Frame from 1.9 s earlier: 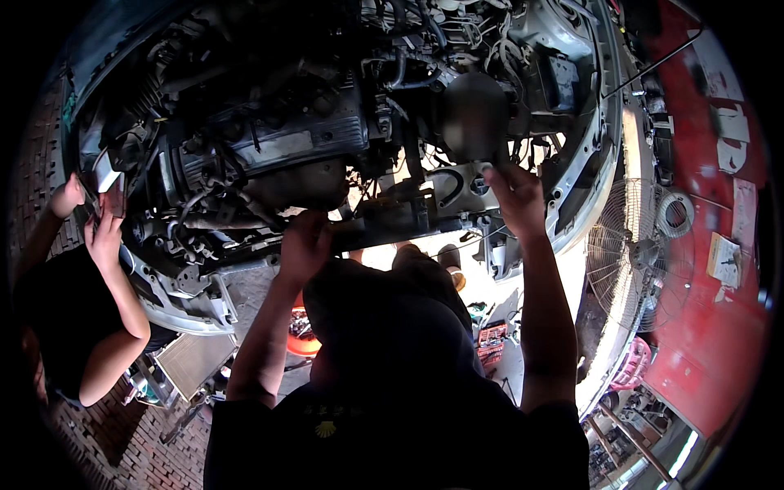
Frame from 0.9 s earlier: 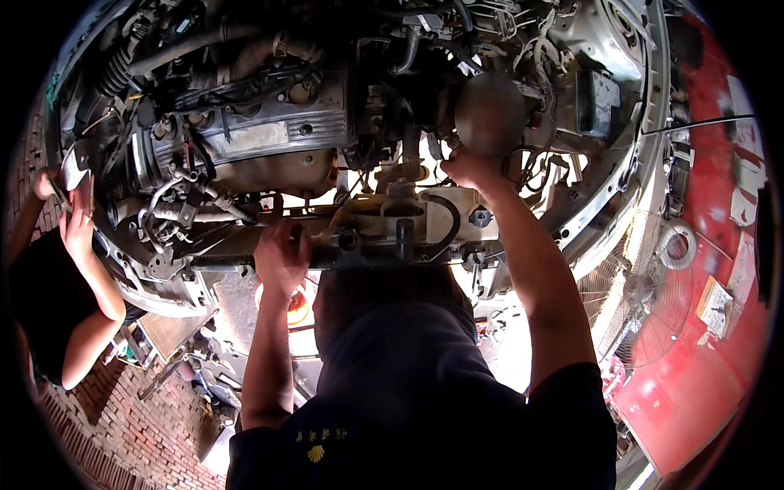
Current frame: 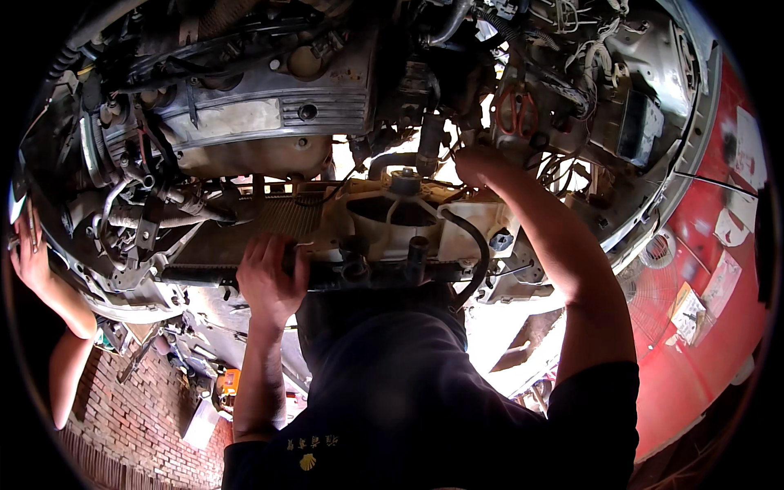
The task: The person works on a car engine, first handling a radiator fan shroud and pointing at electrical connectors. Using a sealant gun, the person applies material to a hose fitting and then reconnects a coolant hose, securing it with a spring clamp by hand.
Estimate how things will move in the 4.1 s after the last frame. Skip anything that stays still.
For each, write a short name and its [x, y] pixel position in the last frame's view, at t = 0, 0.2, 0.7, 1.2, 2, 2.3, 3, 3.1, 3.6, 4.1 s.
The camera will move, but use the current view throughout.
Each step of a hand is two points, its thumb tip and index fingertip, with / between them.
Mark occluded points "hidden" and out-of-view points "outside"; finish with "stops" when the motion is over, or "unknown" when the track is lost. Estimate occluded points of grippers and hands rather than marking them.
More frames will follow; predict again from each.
black rubber coolant hose: [430, 142] [430, 142] [430, 142] [430, 140] [435, 163] [440, 171] stops
left hand: [298, 246]/[290, 247] [297, 247]/[292, 245] [296, 247]/[290, 243] [294, 249]/[290, 245] [297, 254]/[293, 249] [394, 198]/[389, 170] [437, 188]/[430, 160] stops
right hand: [468, 170]/[472, 170] [452, 150]/[453, 149] [449, 152]/[442, 126] [454, 149]/[447, 144] [415, 178]/[429, 164] [414, 181]/[430, 166] [437, 141]/[445, 161] [442, 139]/[445, 162] [469, 149]/[469, 162] [436, 141]/[449, 143]

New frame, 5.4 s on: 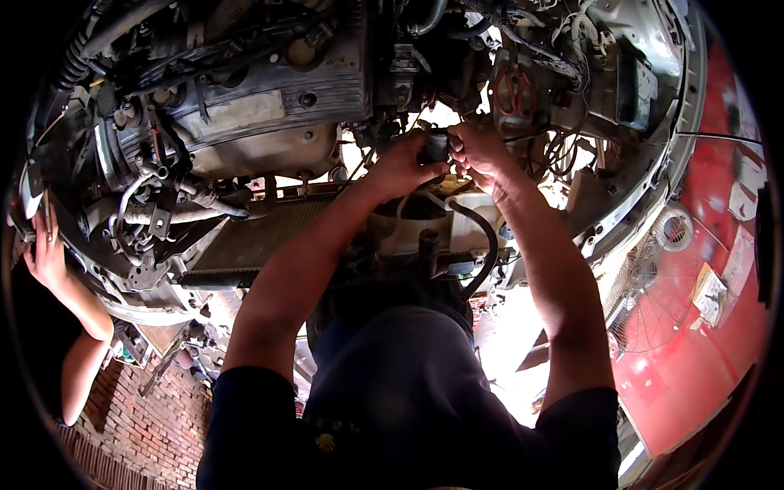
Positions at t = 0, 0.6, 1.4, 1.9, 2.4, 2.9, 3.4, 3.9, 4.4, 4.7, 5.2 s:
black rubber coolant hose: [435, 148] [422, 154] [440, 148] [437, 145] [436, 152] [434, 149] [436, 154] [437, 145] [429, 141] [417, 136] [426, 148]
left hand: [444, 168]/[438, 146] [435, 173]/[428, 150] [449, 171]/[438, 144] [447, 165]/[444, 146] [444, 174]/[439, 153] [443, 172]/[435, 147] [445, 170]/[444, 145] [407, 171]/[406, 164] [368, 125]/[372, 123] [367, 130]/[374, 126] [432, 168]/[432, 154]
right hand: [449, 125]/[452, 145] [452, 129]/[459, 136] [446, 121]/[453, 116] [477, 116]/[495, 116] [445, 141]/[453, 135] [463, 129]/[477, 131] [426, 138]/[444, 140] [433, 109]/[437, 118] [435, 99]/[430, 109] [418, 99]/[423, 110] [416, 122]/[419, 124]

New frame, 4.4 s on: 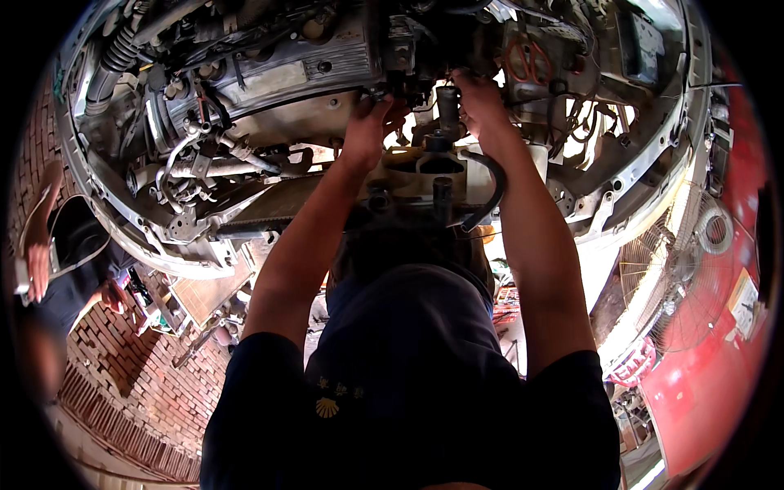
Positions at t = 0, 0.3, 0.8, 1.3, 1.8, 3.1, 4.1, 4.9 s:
black rubber coolant hose: [448, 110] [435, 105] [445, 115] [446, 117] [442, 115] [450, 101] [464, 94] hidden
left hand: [389, 96]/[394, 96] [388, 102]/[396, 99] [450, 133]/[452, 121] [449, 138]/[450, 122] [449, 136]/[450, 121] [451, 124]/[454, 111] [337, 196]/[333, 179] [289, 243]/[264, 214]
right hand: [450, 71]/[448, 81] [431, 71]/[438, 81] [433, 92]/[437, 95] [434, 92]/[445, 95] [478, 88]/[484, 96] [454, 115]/[462, 113] [448, 78]/[479, 92] [545, 81]/[531, 73]

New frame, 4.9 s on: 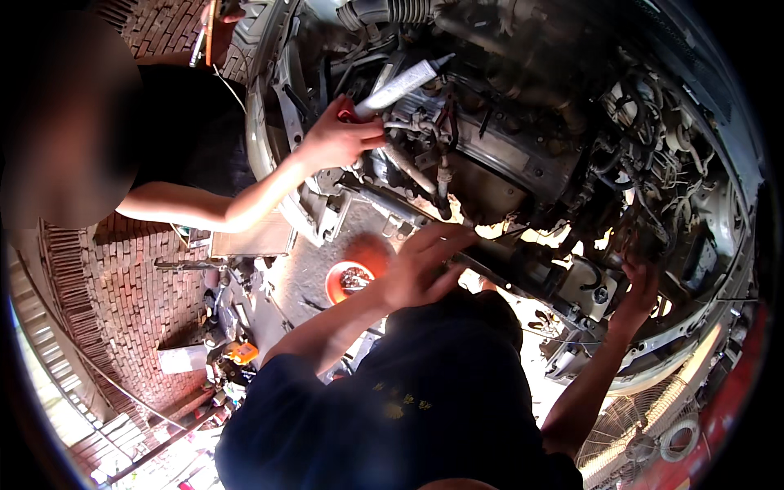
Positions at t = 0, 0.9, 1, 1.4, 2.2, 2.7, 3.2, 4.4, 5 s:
sealant gun with white tube and red collar: [352, 114] [421, 83] [426, 82] [503, 144] [608, 311] [614, 311] [651, 324] [631, 244] [658, 287]
left hand: [461, 263]/[469, 232] [442, 88]/[424, 85] [450, 88]/[427, 84] [537, 119]/[529, 129] [593, 241]/[605, 210] [569, 233]/[584, 203] [529, 255]/[542, 248] [523, 266]/[530, 254] [548, 239]/[551, 230]
right hand: [642, 265]/[636, 256] [502, 296]/[506, 290] [497, 293]/[502, 284] [469, 267]/[519, 202] [575, 365]/[564, 340] [585, 367]/[574, 343] [629, 377]/[620, 354] [637, 275]/[623, 271] [660, 336]/[645, 323]

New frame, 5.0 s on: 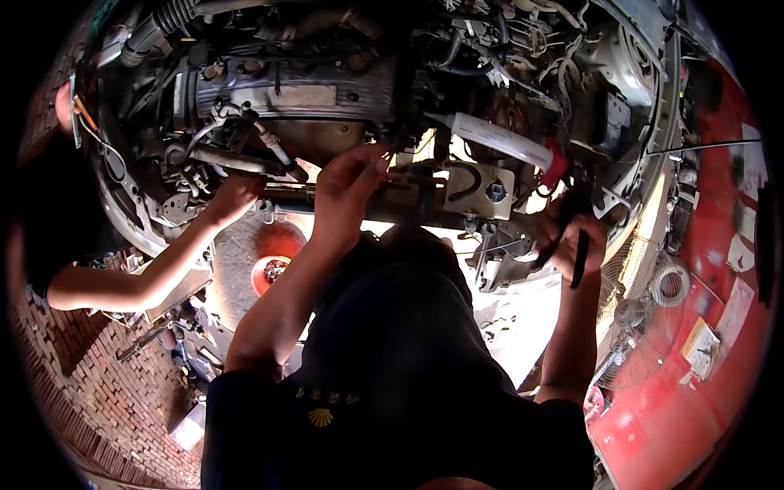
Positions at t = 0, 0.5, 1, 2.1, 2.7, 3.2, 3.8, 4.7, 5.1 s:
sealant gun with white tube and red collar: [552, 163] [567, 202] [570, 203] [534, 150] [507, 122] [508, 122] [511, 121] stops
left hand: [383, 165]/[386, 153] [419, 141]/[422, 133] [390, 133]/[393, 128] [283, 269]/[283, 265] [384, 204]/[356, 164] stops
right hand: [581, 215]/[555, 207] [589, 262]/[560, 258] [592, 265]/[561, 260] [549, 210]/[536, 192] [534, 148]/[519, 154] [539, 140]/[524, 145] [541, 140]/[523, 142] [542, 142]/[526, 157] [546, 139]/[529, 152]

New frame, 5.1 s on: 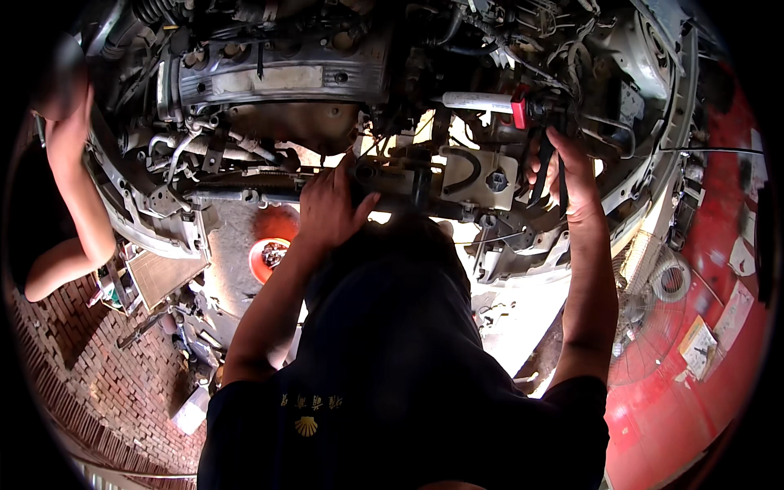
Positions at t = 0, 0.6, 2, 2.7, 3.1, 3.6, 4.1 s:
sealant gun with white tube and red collar: [519, 107] [519, 105] [588, 148] outside outside outside outside
right hand: [554, 126]/[535, 139] [549, 126]/[534, 144] [638, 219]/[589, 184] outside/[408, 8] outside unknown

